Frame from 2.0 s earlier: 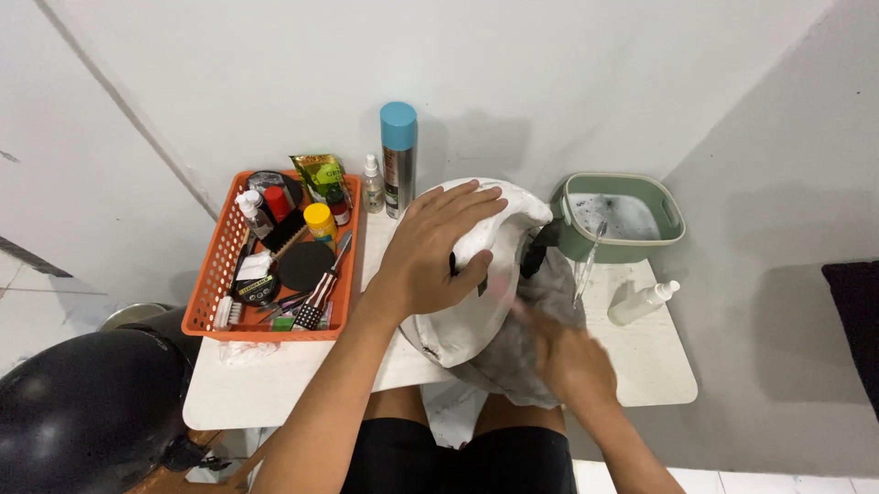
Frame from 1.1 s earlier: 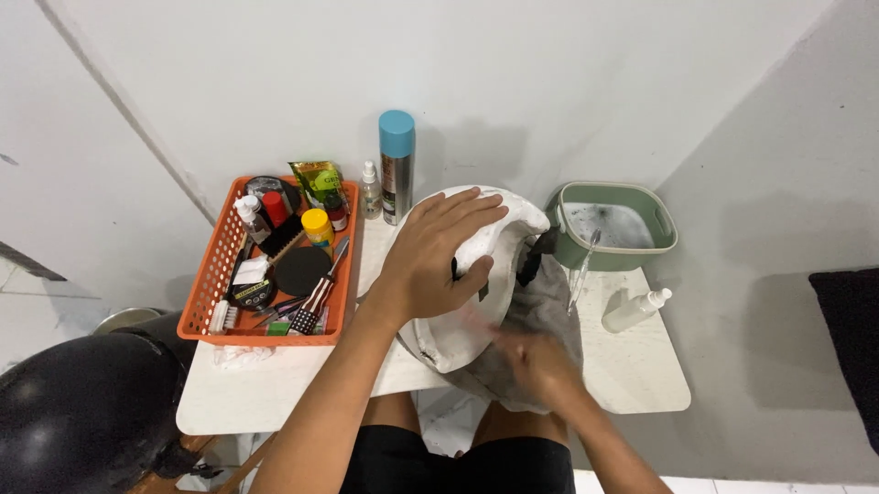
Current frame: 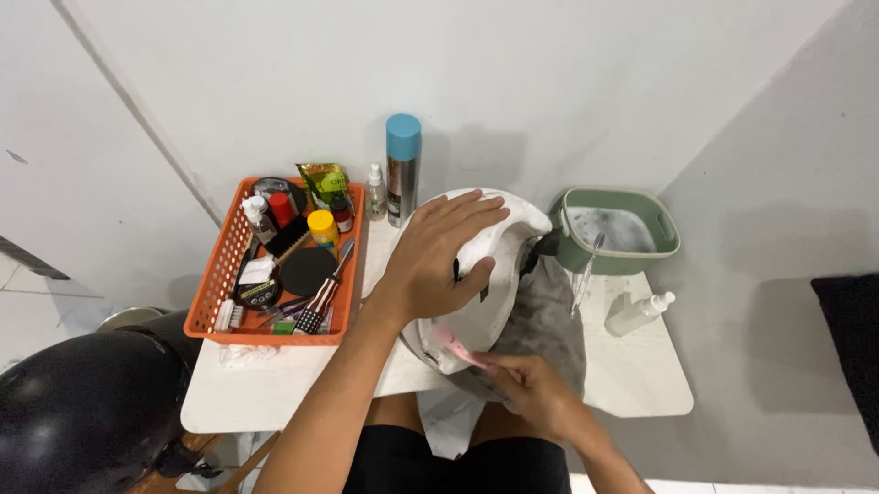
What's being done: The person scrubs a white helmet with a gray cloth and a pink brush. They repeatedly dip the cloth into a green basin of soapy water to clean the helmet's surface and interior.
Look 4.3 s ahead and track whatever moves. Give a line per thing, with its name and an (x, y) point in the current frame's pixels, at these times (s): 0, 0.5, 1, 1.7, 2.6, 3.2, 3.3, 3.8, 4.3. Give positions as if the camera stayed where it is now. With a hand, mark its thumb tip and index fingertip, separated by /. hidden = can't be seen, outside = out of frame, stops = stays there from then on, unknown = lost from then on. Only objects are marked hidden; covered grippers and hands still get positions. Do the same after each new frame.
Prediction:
pink brush: (471, 358) (482, 367) (494, 364) (521, 332) (465, 357) (465, 360) (468, 359) (514, 314) (518, 298)
left hand: (490, 260)/(505, 215) (495, 262)/(510, 218) (495, 266)/(511, 221) (503, 269)/(523, 222) (479, 260)/(495, 215) (475, 262)/(492, 217) (474, 263)/(492, 217) (483, 264)/(501, 217) (496, 276)/(504, 214)
right hand: (491, 367)/(471, 354) (503, 377)/(479, 365) (518, 374)/(503, 367) (537, 349)/(541, 367) (482, 361)/(464, 354) (482, 366)/(468, 354) (485, 369)/(467, 356) (514, 327)/(498, 309) (525, 312)/(512, 292)

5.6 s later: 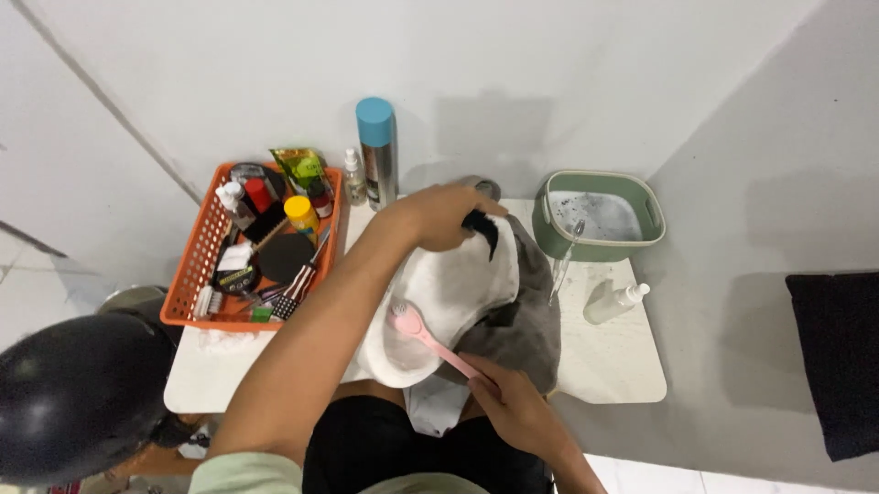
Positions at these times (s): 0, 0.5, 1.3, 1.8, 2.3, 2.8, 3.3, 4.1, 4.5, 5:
pink brush: (444, 353) (492, 300) (441, 345) (463, 344) (679, 227) (625, 229) (633, 228) (496, 275) (485, 289) (481, 307)
left hand: (463, 226)/(507, 214) (472, 222)/(517, 219) (479, 225)/(527, 227) (479, 226)/(526, 230) (484, 216)/(523, 212) (486, 216)/(519, 205) (484, 211)/(515, 204) (477, 216)/(517, 208) (480, 213)/(514, 209) (470, 212)/(512, 218)
right hand: (473, 378)/(459, 355) (505, 338)/(495, 330) (464, 347)/(442, 331) (497, 357)/(484, 344) (700, 255)/(696, 247) (644, 228)/(643, 227) (658, 244)/(650, 239) (508, 300)/(497, 281) (494, 309)/(490, 302) (510, 330)/(478, 312)

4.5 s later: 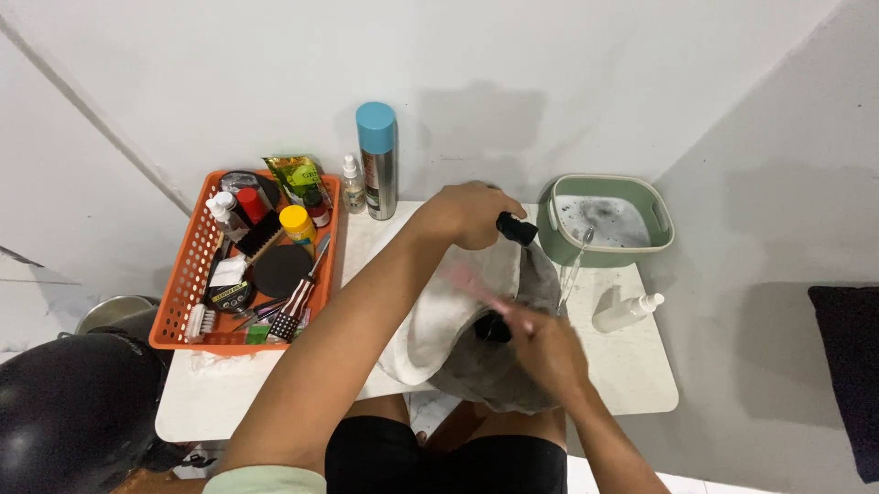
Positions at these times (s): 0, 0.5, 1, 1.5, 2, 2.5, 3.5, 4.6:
pink brush: (494, 302) (491, 321) (522, 312) (477, 344) (475, 331) (500, 289) (482, 310) (477, 325)
left hand: (488, 223)/(523, 217) (479, 222)/(521, 226) (480, 224)/(509, 241) (491, 226)/(529, 230) (483, 226)/(525, 231) (480, 224)/(518, 237) (479, 224)/(521, 226) (480, 223)/(521, 219)
right hand: (505, 323)/(499, 315) (522, 345)/(487, 326) (549, 336)/(517, 315) (509, 358)/(483, 333) (493, 339)/(469, 329) (514, 315)/(499, 297) (488, 327)/(470, 318) (496, 341)/(476, 315)

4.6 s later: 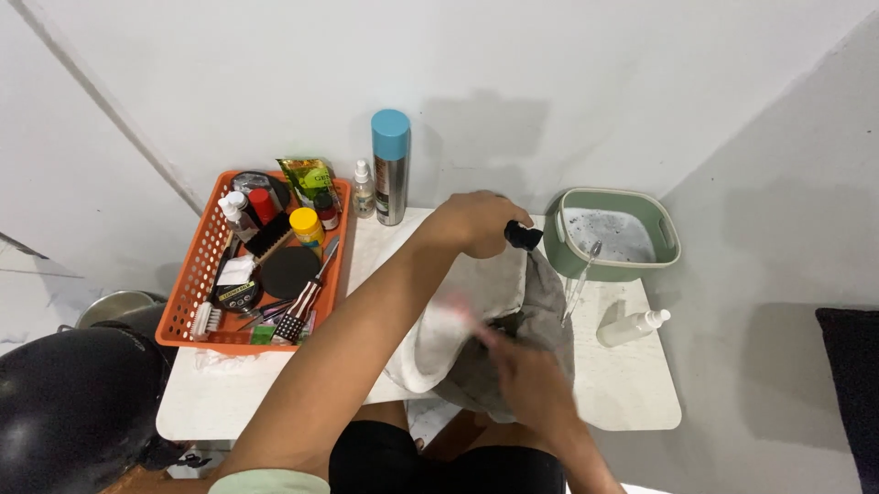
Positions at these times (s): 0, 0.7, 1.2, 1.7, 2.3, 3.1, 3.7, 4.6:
pink brush: (483, 332) (471, 353) (515, 316) (472, 361) (501, 334) (458, 359) (507, 308) (473, 356)
right hand: (502, 349)/(482, 322) (493, 359)/(470, 342) (522, 346)/(496, 319) (493, 372)/(479, 356) (514, 352)/(498, 343) (476, 363)/(457, 352) (514, 334)/(509, 333) (493, 358)/(477, 351)

